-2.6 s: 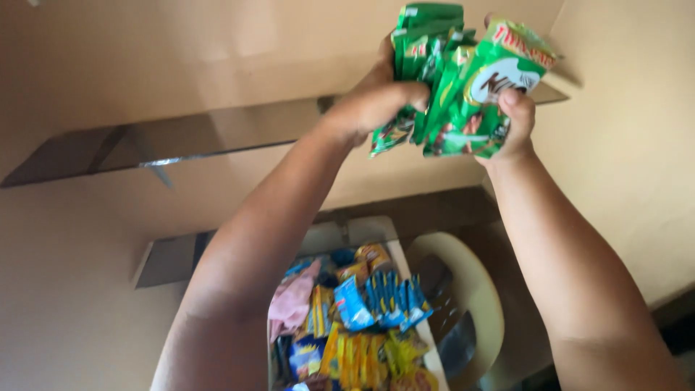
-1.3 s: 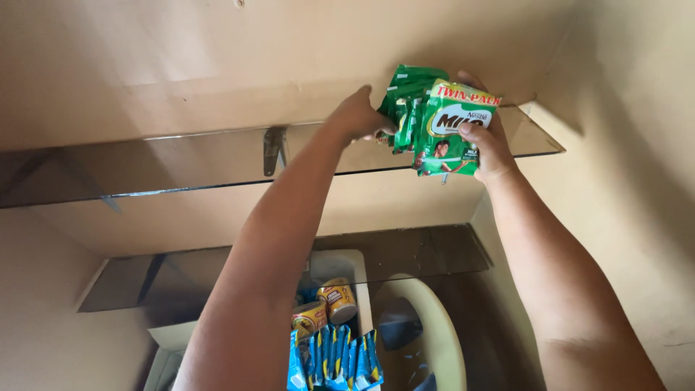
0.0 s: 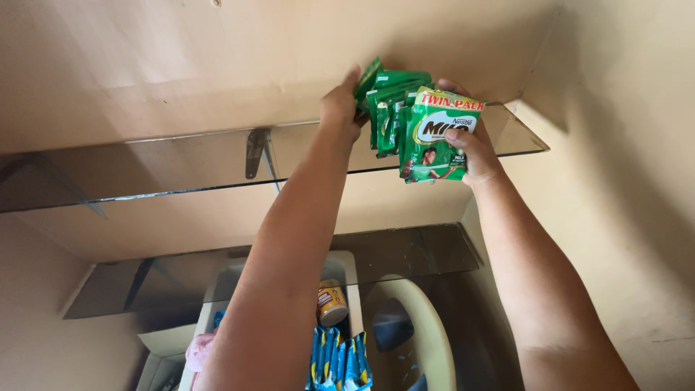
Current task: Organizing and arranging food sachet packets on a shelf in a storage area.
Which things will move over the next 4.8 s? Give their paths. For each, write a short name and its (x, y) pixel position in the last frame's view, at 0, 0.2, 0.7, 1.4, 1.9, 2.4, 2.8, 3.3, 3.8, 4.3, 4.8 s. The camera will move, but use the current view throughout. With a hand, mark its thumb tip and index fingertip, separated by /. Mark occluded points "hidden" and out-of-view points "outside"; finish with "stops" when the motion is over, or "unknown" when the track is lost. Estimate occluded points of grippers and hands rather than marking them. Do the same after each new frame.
bunch of green Milo sachets: (421, 122) (424, 125) (420, 125) (438, 107) (419, 126) (430, 135) (435, 123) (510, 108) (538, 106) (539, 103) (520, 102)
left hand: (358, 69)/(359, 80) (352, 89)/(311, 87) (364, 93)/(369, 58) (415, 133)/(395, 73) (401, 144)/(360, 71) (419, 150)/(415, 81) (428, 141)/(409, 84) (506, 141)/(481, 77) (520, 159)/(512, 63) (546, 124)/(522, 51) (477, 84)/(475, 63)
right hand: (448, 132)/(442, 80) (449, 133)/(442, 82) (449, 135)/(437, 82) (461, 98)/(446, 47) (416, 151)/(383, 65) (413, 89)/(419, 32) (469, 170)/(496, 69) (521, 152)/(537, 72) (548, 136)/(604, 90) (551, 117)/(562, 85) (536, 121)/(558, 92)

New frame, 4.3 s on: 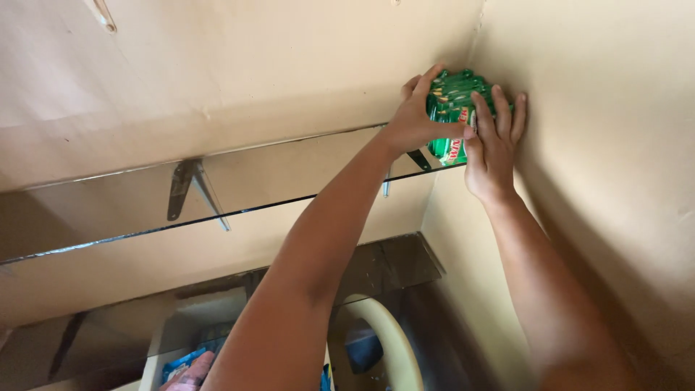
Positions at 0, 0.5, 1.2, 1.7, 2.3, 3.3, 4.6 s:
bunch of green Milo sachets: (458, 113) (443, 112) (463, 107) (466, 110) (461, 112) stops
left hand: (467, 133)/(438, 62) (404, 94)/(400, 73) (424, 87)/(405, 67) (429, 83)/(415, 71) (407, 81)/(415, 77) (467, 143)/(441, 95) (457, 124)/(441, 102)
right hand: (470, 127)/(477, 94) (456, 133)/(473, 102) (465, 146)/(487, 114) (459, 154)/(493, 118) (454, 157)/(468, 130) (449, 173)/(467, 138) (459, 173)/(471, 145)

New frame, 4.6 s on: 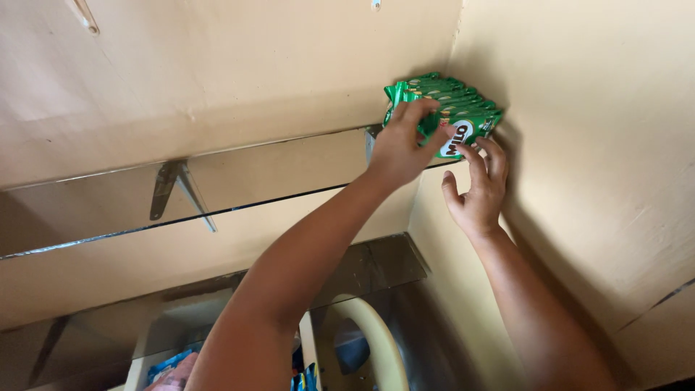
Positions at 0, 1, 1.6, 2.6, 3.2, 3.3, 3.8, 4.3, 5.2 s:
bunch of green Milo sachets: (447, 113) (449, 112) (452, 105) (445, 119) (449, 122) (448, 123) (450, 125) (446, 127) (440, 122)
left hand: (446, 126)/(432, 104) (444, 131)/(423, 104) (462, 128)/(432, 89) (400, 106)/(404, 108) (397, 105)/(398, 110) (393, 101)/(391, 105) (428, 119)/(403, 98) (442, 157)/(423, 126) (437, 162)/(431, 114)
right hand: (449, 173)/(460, 146) (446, 173)/(455, 141) (446, 177)/(466, 140) (443, 162)/(462, 128) (440, 159)/(458, 125) (440, 158)/(458, 124) (454, 160)/(471, 132) (452, 170)/(474, 159) (460, 165)/(485, 149)

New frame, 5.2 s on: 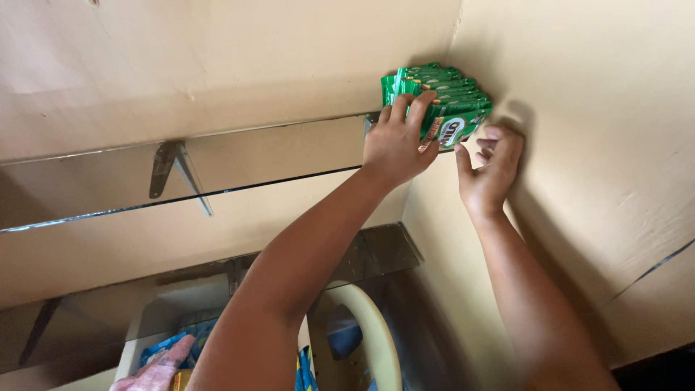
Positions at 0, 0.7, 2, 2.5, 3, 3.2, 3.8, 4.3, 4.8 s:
bunch of green Milo sachets: (440, 103) (443, 108) hidden hidden hidden hidden hidden hidden (477, 111)
bunch of blue milk sachets: (305, 371) (305, 371) (305, 371) (298, 370) (285, 367) (285, 367) (288, 366) (285, 377) (280, 312)
left hand: (435, 144)/(432, 94) (432, 159)/(444, 101) outside outside/(258, 362) outside/(266, 354) outside/(263, 352) outside/(244, 347) outside/(251, 359) outside/(217, 308)
right hand: (457, 147)/(482, 131) (456, 157)/(502, 117) (317, 360)/(329, 332) (330, 372)/(336, 359) (320, 365)/(322, 355) (331, 361)/(324, 358) (318, 378)/(313, 362) outside/(303, 368) (318, 336)/(303, 289)

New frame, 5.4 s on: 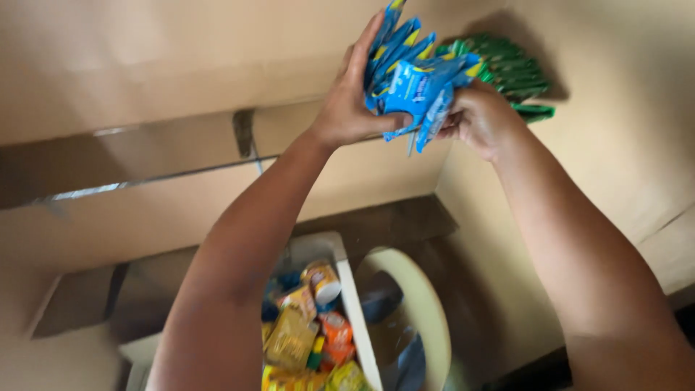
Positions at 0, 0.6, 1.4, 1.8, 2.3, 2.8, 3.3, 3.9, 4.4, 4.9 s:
bunch of green Milo sachets: (502, 72) (502, 72) (487, 65) (490, 67) (474, 59) (474, 56) (479, 60) (471, 69) (465, 68) (461, 71)
bunch of blue milk sachets: (415, 78) (406, 73) (400, 69) (413, 69) (415, 62) (433, 61) (429, 68) (425, 68) (350, 68) (307, 72)
left hand: (407, 123)/(378, 20) (389, 110)/(350, 27) (414, 100)/(363, 25) (414, 102)/(376, 24) (410, 97)/(390, 36) (445, 99)/(398, 26) (436, 112)/(402, 37) (425, 104)/(404, 44) (363, 103)/(325, 53) (358, 81)/(363, 51)
right hand: (447, 103)/(434, 97) (429, 96)/(465, 33) (490, 117)/(545, 71) (490, 129)/(505, 65) (486, 101)/(479, 33) (484, 99)/(473, 33) (486, 98)/(487, 40) (478, 108)/(459, 24) (471, 102)/(451, 23) (472, 106)/(450, 31)

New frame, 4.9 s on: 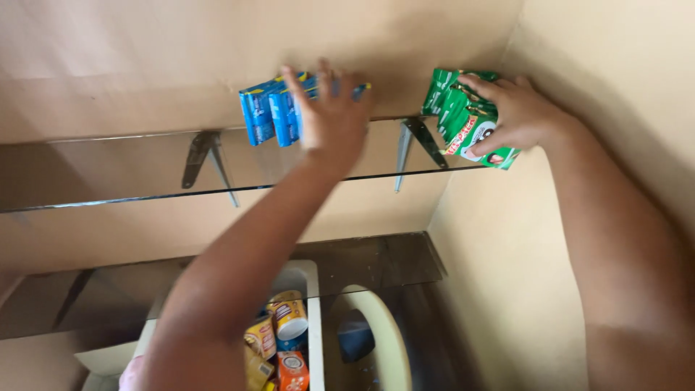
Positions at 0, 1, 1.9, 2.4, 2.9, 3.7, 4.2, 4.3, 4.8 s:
bunch of green Milo sachets: (470, 117) (484, 113) (475, 108) (479, 113) (485, 115) (488, 104) (481, 99) (482, 96) (490, 104)
bunch of blue milk sachets: (295, 109) (315, 105) stops
left hand: (357, 118)/(366, 88) (452, 100)/(456, 88) (462, 60)/(452, 58) (459, 59)/(448, 60) (462, 64)/(455, 88) (452, 98)/(435, 73) (488, 112)/(474, 68) (487, 110)/(471, 62) (490, 128)/(488, 68)
right hand: (479, 157)/(462, 76) (482, 156)/(471, 90) (467, 130)/(517, 83) (477, 134)/(564, 94) (459, 142)/(529, 85) (478, 123)/(527, 91) (464, 135)/(516, 99) (465, 132)/(516, 95) (477, 147)/(526, 119)

